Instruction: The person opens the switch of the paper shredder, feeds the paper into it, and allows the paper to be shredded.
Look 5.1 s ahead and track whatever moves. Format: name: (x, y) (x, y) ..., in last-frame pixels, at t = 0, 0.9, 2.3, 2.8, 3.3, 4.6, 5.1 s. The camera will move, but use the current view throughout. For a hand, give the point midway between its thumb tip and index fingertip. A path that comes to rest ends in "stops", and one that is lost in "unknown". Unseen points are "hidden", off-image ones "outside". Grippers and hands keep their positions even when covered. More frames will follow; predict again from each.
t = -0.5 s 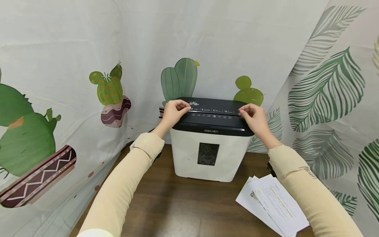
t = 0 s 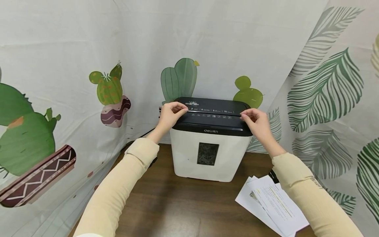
printed papers with yellow-highlighted text: (278, 204) (278, 204) (278, 204) (278, 204) (276, 200) (278, 198) (272, 193)
left hand: (189, 109) (185, 119) (218, 172) (238, 189) stops
right hand: (243, 114) (247, 136) (296, 183) (302, 200) (298, 203) (302, 198) (294, 192)

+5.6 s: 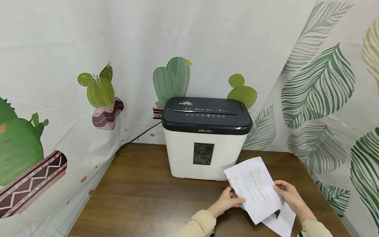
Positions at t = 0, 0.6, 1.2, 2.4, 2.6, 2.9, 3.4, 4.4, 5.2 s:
printed papers with yellow-highlighted text: (254, 189) (240, 183) (235, 184) (214, 190) (213, 192) (214, 191) (211, 188) (212, 169) (205, 151)
left hand: (244, 194) (239, 189) (230, 190) (201, 188) (200, 191) (200, 193) (191, 184) (194, 173) (185, 153)
right hand: (274, 188) (260, 186) (257, 174) (230, 187) (228, 192) (226, 193) (227, 190) (230, 174) (237, 160)

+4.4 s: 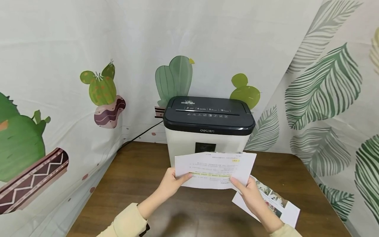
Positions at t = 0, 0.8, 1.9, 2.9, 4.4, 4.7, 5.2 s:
printed papers with yellow-highlighted text: (213, 170) (206, 151) (212, 102) (212, 103) (210, 101) (209, 103) (209, 106)
left hand: (195, 173) (186, 153) (185, 106) (189, 100) (184, 100) (183, 100) (183, 104)
right hand: (231, 175) (239, 161) (248, 115) (244, 108) (242, 104) (240, 107) (240, 112)

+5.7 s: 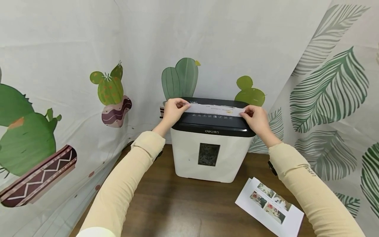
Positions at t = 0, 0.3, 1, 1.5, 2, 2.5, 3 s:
left hand: (191, 105) (192, 107) (192, 108) (194, 114) (196, 122) (205, 138) (211, 158)
right hand: (244, 113) (242, 114) (246, 114) (250, 117) (252, 127) (257, 144) (271, 157)

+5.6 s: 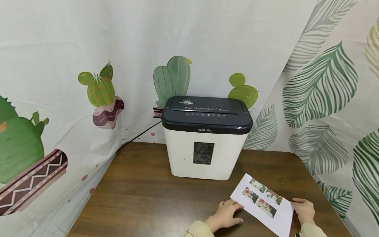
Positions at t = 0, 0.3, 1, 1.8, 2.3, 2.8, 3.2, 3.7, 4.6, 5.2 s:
sheet with four colorful photos: hidden (263, 202) (259, 198) (254, 197) (250, 194) (240, 192) (229, 191) (218, 188) (214, 171) (212, 154)
left hand: (246, 215) (245, 214) (235, 192) (238, 192) (233, 190) (224, 188) (213, 189) (202, 186) (198, 171) (193, 153)

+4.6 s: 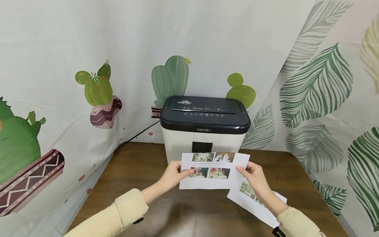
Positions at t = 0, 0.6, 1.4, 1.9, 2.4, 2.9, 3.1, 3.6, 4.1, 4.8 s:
sheet with four colorful photos: (213, 170) (211, 154) (205, 118) (209, 101) (209, 95) (206, 94) (207, 94) (206, 94) (204, 99) (203, 102)
left hand: (196, 171) (191, 153) (184, 115) (187, 98) (188, 91) (187, 91) (187, 91) (182, 94) (179, 87) (179, 88)
right hand: (238, 167) (237, 152) (236, 122) (240, 102) (239, 95) (234, 95) (234, 94) (233, 95) (233, 101) (233, 99)

